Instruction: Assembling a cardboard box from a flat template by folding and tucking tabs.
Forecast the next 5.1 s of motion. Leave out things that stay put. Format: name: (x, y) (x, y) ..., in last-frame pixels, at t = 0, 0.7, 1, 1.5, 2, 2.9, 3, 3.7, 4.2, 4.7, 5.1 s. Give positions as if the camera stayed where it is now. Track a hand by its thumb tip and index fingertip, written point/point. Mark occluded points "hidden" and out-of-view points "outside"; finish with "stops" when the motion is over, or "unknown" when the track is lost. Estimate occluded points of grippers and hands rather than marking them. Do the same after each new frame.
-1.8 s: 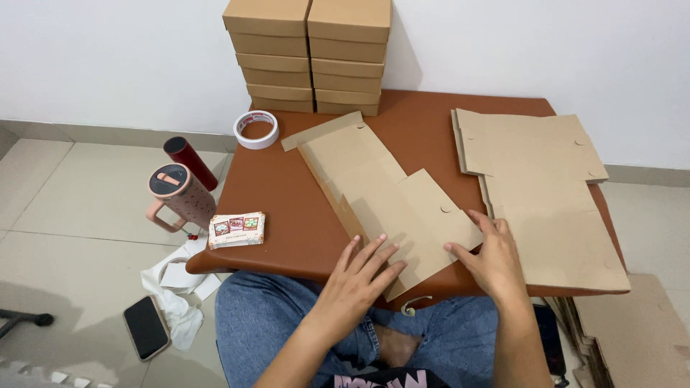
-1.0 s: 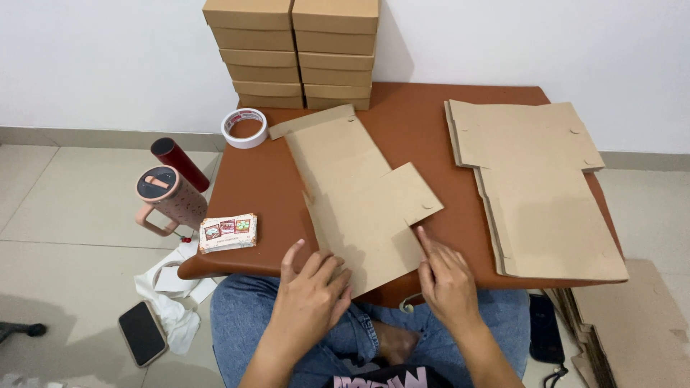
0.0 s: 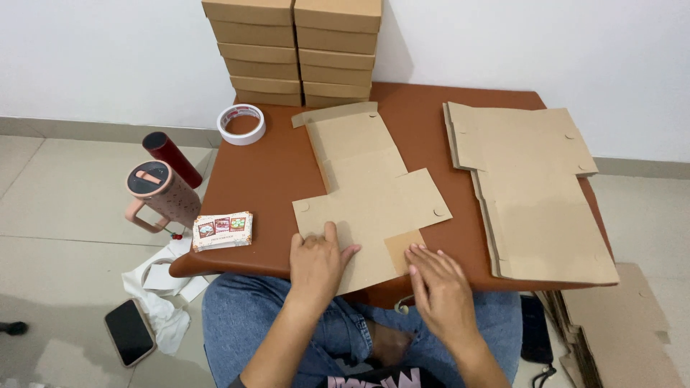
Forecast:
brown cardboard box template: (367, 197) (354, 195) (357, 194) (353, 196) (358, 198) (362, 215) stops
left hand: (358, 244)/(328, 238) (370, 249)/(374, 208) (367, 249)/(381, 222) (365, 248)/(378, 223) (366, 248)/(381, 223) (375, 268)/(376, 229) (365, 272)/(366, 226) (382, 292)/(369, 226) stops
right hand: (413, 268)/(408, 253) (392, 255)/(390, 228) (394, 208)/(382, 195) (384, 189)/(379, 167) (384, 164)/(385, 146) (395, 161)/(392, 141) (397, 169)/(394, 146) (386, 136)/(391, 132) (375, 156)/(379, 136) (363, 148)/(367, 134) (355, 140)/(365, 125)

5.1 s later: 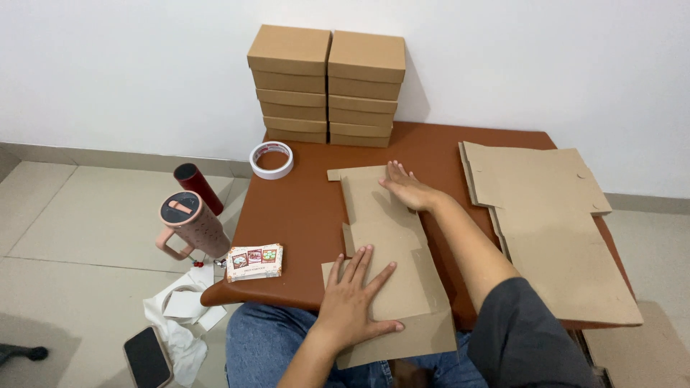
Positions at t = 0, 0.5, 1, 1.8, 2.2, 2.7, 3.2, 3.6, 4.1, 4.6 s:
brown cardboard box template: (388, 257) (387, 261) (403, 249) (400, 225) (401, 223) (403, 228) (400, 229) (397, 229) (389, 234) (390, 233)
left hand: (405, 329)/(392, 262) (404, 337)/(392, 266) (343, 322)/(368, 287) (404, 275)/(409, 266) (406, 254)/(404, 255) (434, 278)/(433, 281) (447, 288)/(447, 290) (452, 289)/(443, 304) (459, 295)/(447, 302) (462, 296)/(450, 303)
right hand: (383, 180)/(391, 165) (414, 225)/(429, 196) (445, 200)/(440, 193) (488, 308)/(473, 289) (480, 291)/(474, 288) (470, 273)/(475, 266) (470, 284)/(461, 278) stops

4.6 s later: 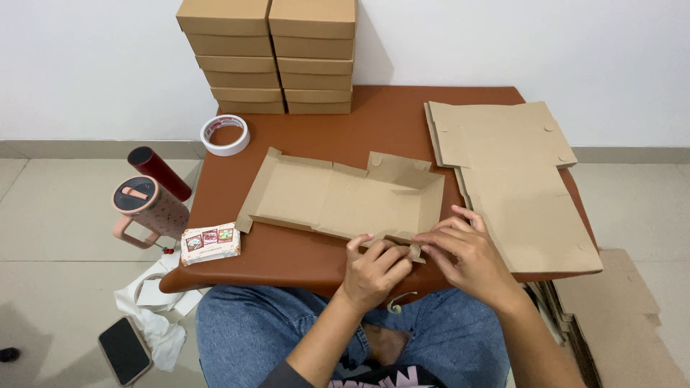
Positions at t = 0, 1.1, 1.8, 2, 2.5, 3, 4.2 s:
brown cardboard box template: (343, 199) (353, 200) (383, 207) (375, 206) (369, 206) (360, 211) (349, 198)
left hand: (416, 255)/(406, 264) (409, 255)/(405, 260) (322, 261)/(341, 235) (405, 303)/(392, 261) (377, 279)/(377, 268) (352, 305)/(359, 304) (328, 261)/(329, 259)
right hand: (427, 247)/(419, 241) (430, 237)/(417, 241) (420, 288)/(410, 282) (396, 291)/(406, 236) (416, 283)/(412, 278) (408, 272)/(400, 268) (373, 248)/(375, 249)

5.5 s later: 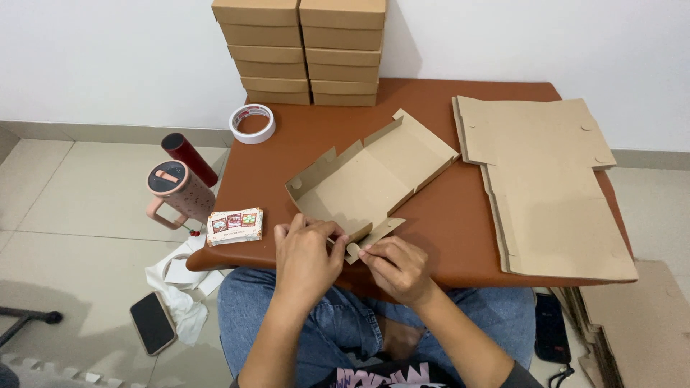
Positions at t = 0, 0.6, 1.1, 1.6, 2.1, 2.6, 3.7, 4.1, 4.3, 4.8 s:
brown cardboard box template: (369, 183) (370, 184) (372, 187) (371, 187) (370, 188) (371, 187) (384, 209) (391, 216) (389, 214) (385, 214)
left hand: (341, 240)/(341, 242) (344, 238)/(342, 244) (344, 239)/(341, 244) (345, 240)/(345, 242) (345, 240)/(343, 245) (348, 247)/(345, 250) (338, 269)/(342, 263) (351, 267)/(350, 258) (350, 263)/(354, 259) (377, 261)/(375, 264)
right hand: (362, 248)/(367, 259) (363, 245)/(371, 262) (365, 247)/(369, 261) (362, 245)/(367, 258) (363, 249)/(369, 262) (361, 244)/(365, 257) (400, 262)/(390, 234) (399, 259)/(403, 253) (414, 258)/(415, 253) (390, 247)/(387, 239)

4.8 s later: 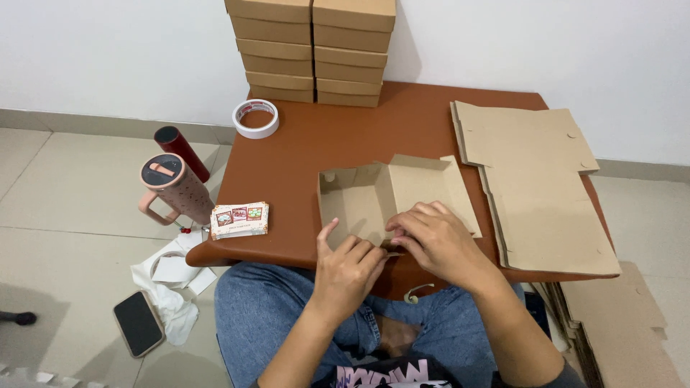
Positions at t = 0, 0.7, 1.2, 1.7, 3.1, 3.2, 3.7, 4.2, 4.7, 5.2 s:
brown cardboard box template: (390, 207) (385, 209) (385, 208) (382, 208) (377, 205) (377, 205) (392, 210) (397, 190) (404, 193) (410, 209)
left hand: (382, 252)/(381, 255) (386, 256)/(386, 262) (385, 254)/(385, 263) (382, 253)/(387, 256) (384, 251)/(385, 244) (384, 251)/(386, 251) (420, 264)/(430, 247) (342, 206)/(340, 185) (371, 230)/(357, 215) (379, 242)/(379, 242)
right hand: (395, 239)/(392, 231) (401, 240)/(394, 242) (400, 239)/(396, 242) (398, 240)/(394, 242) (389, 246)/(386, 241) (382, 243)/(381, 242) (443, 240)/(454, 218) (441, 192)/(447, 171) (387, 259)/(384, 230) (416, 273)/(405, 260)

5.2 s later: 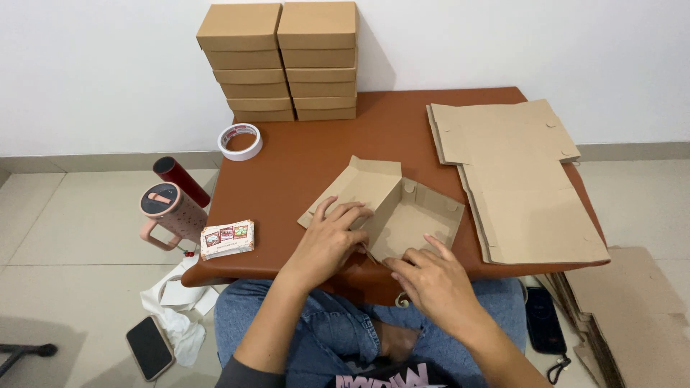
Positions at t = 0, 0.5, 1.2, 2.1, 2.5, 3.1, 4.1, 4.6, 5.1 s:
brown cardboard box template: (388, 213) (381, 213) (373, 213) stops
left hand: (360, 248)/(360, 248) (358, 236)/(354, 236) (363, 249)/(365, 243) (376, 239)/(374, 243) (377, 240)/(375, 241) (380, 241)/(376, 241) (372, 242)/(376, 243) (375, 253)/(380, 238) (366, 239)/(372, 240)
right hand: (400, 275)/(388, 263) (411, 287)/(392, 278) (400, 261)/(396, 260) (388, 256)/(386, 256) (388, 250)/(385, 256) (389, 251)/(386, 256) (387, 249)/(387, 259) (389, 231)/(382, 237) (384, 242)/(381, 243)

